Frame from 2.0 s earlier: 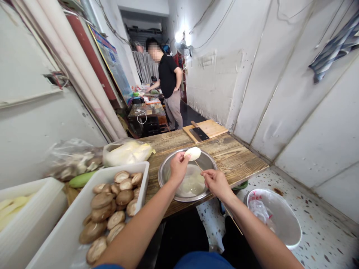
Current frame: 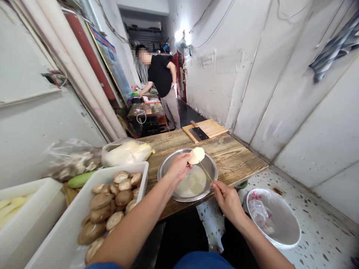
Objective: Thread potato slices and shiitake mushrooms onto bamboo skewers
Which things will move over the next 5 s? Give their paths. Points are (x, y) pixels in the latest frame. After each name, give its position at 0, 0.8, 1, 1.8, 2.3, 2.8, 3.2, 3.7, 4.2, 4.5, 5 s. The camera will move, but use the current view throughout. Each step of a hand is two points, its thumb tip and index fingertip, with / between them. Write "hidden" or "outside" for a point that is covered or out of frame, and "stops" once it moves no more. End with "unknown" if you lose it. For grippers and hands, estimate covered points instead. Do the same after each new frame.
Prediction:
bamboo skewer: (209, 177) (210, 155) (216, 158) (202, 173) (200, 175) (200, 176) (199, 174) (199, 174) (201, 175) (201, 176) (205, 187)
large yellowish potato slice: (197, 155) (215, 162) (219, 164) (208, 181) (206, 182) (205, 181) (204, 180) (205, 180) (206, 181) (206, 182) (202, 185)
pale round potato slice: hidden hidden hidden (185, 155) (186, 153) (188, 155) (186, 154) (186, 155) (190, 156) (190, 157) (193, 154)
left hand: (196, 155)/(195, 156) (199, 164)/(199, 165) (198, 181)/(196, 173) (185, 153)/(185, 153) (183, 151)/(184, 151) (187, 154)/(189, 155) (183, 152)/(184, 155) (184, 153)/(186, 154) (187, 152)/(187, 153) (188, 152)/(187, 154) (190, 150)/(190, 151)
right hand: (213, 184)/(210, 190) (219, 175)/(215, 176) (222, 178)/(218, 177) (217, 192)/(212, 198) (214, 192)/(210, 201) (212, 191)/(208, 199) (212, 191)/(207, 199) (212, 192)/(207, 197) (213, 193)/(206, 192) (214, 195)/(207, 193) (195, 163)/(197, 166)

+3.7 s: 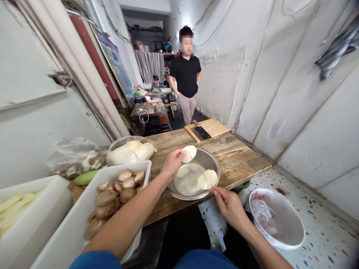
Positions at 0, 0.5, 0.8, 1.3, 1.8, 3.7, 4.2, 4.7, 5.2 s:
bamboo skewer: (201, 173) (204, 174) (203, 175) (207, 186) (209, 195) (220, 155) (221, 157) (222, 158) (221, 161)
large yellowish potato slice: (208, 179) (208, 179) (208, 181) (204, 184) (203, 188) (223, 163) (225, 169) (227, 171) (226, 173)
pale round potato slice: (188, 154) (193, 155) (193, 156) (195, 153) (194, 154) (218, 149) (218, 152) (220, 155) (220, 157)
left hand: (187, 152)/(188, 153) (190, 151)/(189, 152) (191, 151)/(189, 153) (192, 149)/(193, 150) (191, 152)/(192, 152) (196, 160)/(195, 156) (194, 171)/(194, 166) (187, 171)/(184, 167) (188, 168)/(189, 167)
right hand: (215, 191)/(209, 196) (216, 192)/(209, 191) (216, 194)/(210, 192) (197, 162)/(200, 165) (198, 165)/(196, 167) (227, 176)/(222, 178) (231, 181)/(228, 183) (231, 182)/(228, 186) (231, 184)/(228, 187)

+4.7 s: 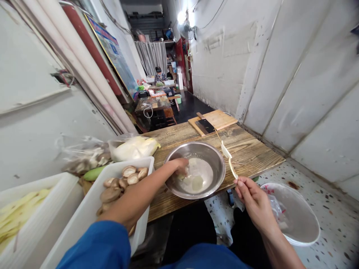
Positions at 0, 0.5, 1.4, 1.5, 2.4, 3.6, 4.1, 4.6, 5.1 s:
bamboo skewer: (227, 155) (227, 158) (219, 176) (216, 180) (211, 179) (212, 181) (211, 179) (210, 177) (209, 175)
large yellowish potato slice: (233, 169) (232, 172) (226, 184) (223, 188) (218, 188) (218, 189) (218, 189) (217, 186) (215, 183)
pale round potato slice: (225, 151) (225, 154) (216, 169) (212, 173) (207, 173) (207, 174) (208, 174) (207, 171) (206, 169)
small potato slice: hidden (192, 167) (198, 161) (195, 156) (195, 152) stops
left hand: (191, 167)/(188, 163) (192, 164)/(193, 163) (197, 158)/(196, 159) (194, 153)/(191, 154) stops
right hand: (238, 182)/(235, 185) (238, 184)/(235, 187) (235, 197)/(231, 203) (231, 200)/(228, 206) (227, 200)/(223, 205) (227, 202)/(224, 208) (226, 201)/(223, 206) (225, 201)/(222, 205) (225, 199)/(220, 200)

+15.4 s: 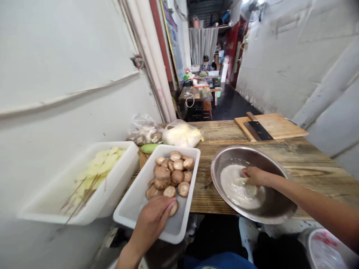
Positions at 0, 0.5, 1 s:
thin wet potato slice: (241, 182) (243, 188) (244, 194)
left hand: (172, 205)/(177, 200) (153, 209)/(161, 203) (143, 207)/(146, 200)

